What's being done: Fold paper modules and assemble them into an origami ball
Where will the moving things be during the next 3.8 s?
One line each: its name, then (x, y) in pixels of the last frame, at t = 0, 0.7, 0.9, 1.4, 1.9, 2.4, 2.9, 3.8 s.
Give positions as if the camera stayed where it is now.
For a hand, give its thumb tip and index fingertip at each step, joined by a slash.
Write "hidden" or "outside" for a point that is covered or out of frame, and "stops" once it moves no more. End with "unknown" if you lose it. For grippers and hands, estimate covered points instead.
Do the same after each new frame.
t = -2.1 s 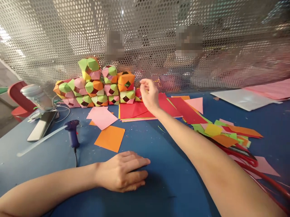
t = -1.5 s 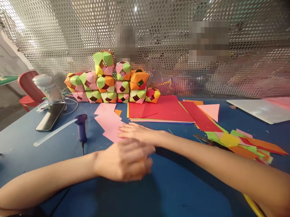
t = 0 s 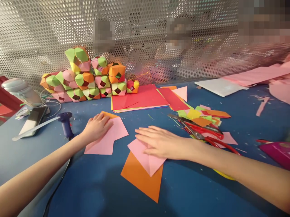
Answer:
small orange paper square: (143, 174) (143, 174) (143, 174) (143, 174) (143, 174) (143, 174) (134, 168) (134, 167)
small pink paper square: (147, 155) (154, 154) (154, 154) (154, 154) (154, 154) (158, 155) (148, 159) hidden
small pink paper square: (100, 143) (102, 149) (104, 146) (108, 151) (104, 151) (106, 134) (112, 134) hidden
small pink paper square: (117, 129) (117, 129) (117, 129) (117, 129) (117, 129) (114, 148) (113, 147) (116, 153)
small orange paper square: (108, 116) (118, 125) (118, 125) (118, 125) (118, 125) (118, 125) (118, 125) (137, 133)
small red paper square: (131, 102) (134, 105) (134, 106) (127, 143) (128, 144) (128, 144) (130, 141) (130, 149)
left hand: (111, 123)/(111, 123) (108, 131)/(109, 129) (106, 137)/(108, 133) (113, 153)/(114, 136) (105, 143)/(108, 136) (111, 150)/(111, 135) (113, 124)/(112, 121) (128, 126)/(126, 124)
right hand: (143, 151)/(134, 138) (131, 111)/(130, 112) (135, 111)/(138, 114) (145, 151)/(129, 145) (167, 117)/(176, 126) (173, 175)/(147, 136) (142, 168)/(132, 137) (144, 171)/(130, 132)

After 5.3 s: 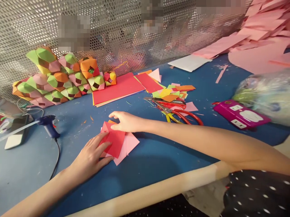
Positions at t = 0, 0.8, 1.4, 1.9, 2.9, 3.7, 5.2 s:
small orange paper square: hidden hidden (111, 151) (119, 144) (119, 130) (95, 123) (99, 117)
small pink paper square: (128, 143) (133, 147) (123, 139) (109, 140) (92, 131) (98, 137) hidden
small orange paper square: (111, 122) hidden hidden hidden (89, 111) (72, 117) hidden
small red paper square: (113, 139) (117, 141) (111, 128) (100, 125) (80, 122) (73, 125) hidden
left hand: (111, 155)/(112, 146) (110, 156)/(112, 151) (99, 138)/(91, 123) (99, 128)/(99, 125) (81, 125)/(79, 123) (87, 126)/(87, 120) (94, 119)/(92, 114)
right hand: (112, 127)/(108, 118) (114, 133)/(114, 129) (112, 122)/(112, 119) (106, 113)/(107, 114) (121, 124)/(113, 123) (101, 121)/(98, 110) (104, 114)/(105, 108)

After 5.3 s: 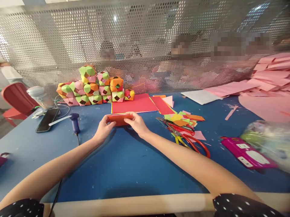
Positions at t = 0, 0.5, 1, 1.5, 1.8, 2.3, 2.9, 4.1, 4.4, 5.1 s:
small orange paper square: (120, 121) (121, 122) (122, 120) (123, 119) (121, 114) (121, 117) (110, 114) (100, 114) stops
left hand: (116, 122)/(115, 117) (118, 111)/(116, 112) (115, 108)/(115, 112) (114, 108)/(114, 113) (110, 106)/(113, 107) (117, 121)/(115, 116) (107, 118)/(107, 114) (116, 113)/(115, 110) (116, 114)/(114, 113) (116, 111)/(115, 111)
right hand: (124, 120)/(125, 115) (124, 114)/(126, 111) (129, 105)/(129, 112) (126, 120)/(129, 112) (129, 115)/(131, 115) (126, 120)/(128, 115) (127, 121)/(127, 117) (133, 117)/(133, 114) (132, 117)/(130, 116) (132, 116)/(131, 115)

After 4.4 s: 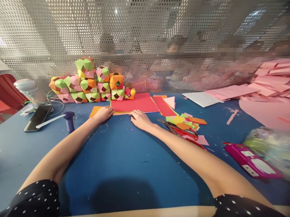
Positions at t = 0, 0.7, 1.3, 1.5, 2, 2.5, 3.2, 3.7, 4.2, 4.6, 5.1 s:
large turquoise paper sheet: hidden hidden hidden hidden hidden (137, 102) (140, 109) (136, 109) stops
left hand: (115, 113)/(113, 112) (115, 110)/(113, 110) (122, 113)/(120, 110) (121, 112)/(120, 111) (121, 107)/(120, 108) (120, 105)/(119, 108) (121, 108)/(120, 109) (121, 110)/(120, 107) stops
right hand: (132, 117)/(130, 116) (132, 116)/(130, 115) (132, 116)/(130, 111) (133, 115)/(130, 110) (129, 114)/(128, 114) (130, 111)/(128, 106) (128, 111)/(127, 112) (129, 111)/(126, 112) (128, 111)/(127, 111) (131, 110)/(128, 110) (131, 110)/(127, 110)

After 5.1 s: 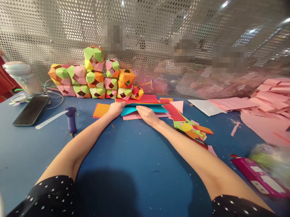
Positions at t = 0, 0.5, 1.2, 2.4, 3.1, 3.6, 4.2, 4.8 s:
large turquoise paper sheet: (144, 110) (145, 109) (145, 111) (140, 102) (142, 148) (134, 173) (134, 176) (134, 176)
large pink paper sheets: (144, 116) (144, 116) (143, 117) (148, 114) stops
red-topped paper offcut strips: (174, 112) (176, 112) (175, 111) (181, 111) stops
right hand: (138, 111)/(133, 110) (141, 111)/(137, 111) (137, 113)/(133, 112) (151, 104)/(148, 104) (145, 173)/(141, 172) (128, 210)/(135, 212) (154, 126)/(151, 125) (147, 125)/(145, 127)

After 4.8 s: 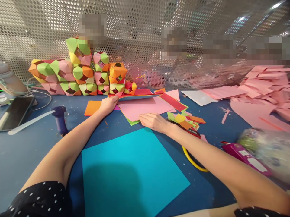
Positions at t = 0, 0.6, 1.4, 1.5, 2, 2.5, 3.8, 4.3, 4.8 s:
large pink paper sheets: (142, 108) (138, 107) (137, 106) (137, 106) (135, 106) (135, 106) (136, 106) (138, 104) (138, 104)
left hand: (118, 99)/(117, 100) (118, 100)/(117, 101) (120, 100)/(118, 102) (120, 101)/(119, 102) (120, 101)/(118, 103) (120, 101)/(118, 101) (115, 106)/(121, 101) (119, 108)/(121, 99) (119, 108)/(120, 99)
right hand: (141, 120)/(139, 122) (127, 117)/(127, 117) (136, 112)/(134, 111) (137, 111)/(136, 112) (136, 108)/(135, 111) (133, 107)/(135, 109) (134, 105)/(133, 107) (132, 106)/(130, 108) (138, 104)/(134, 107)

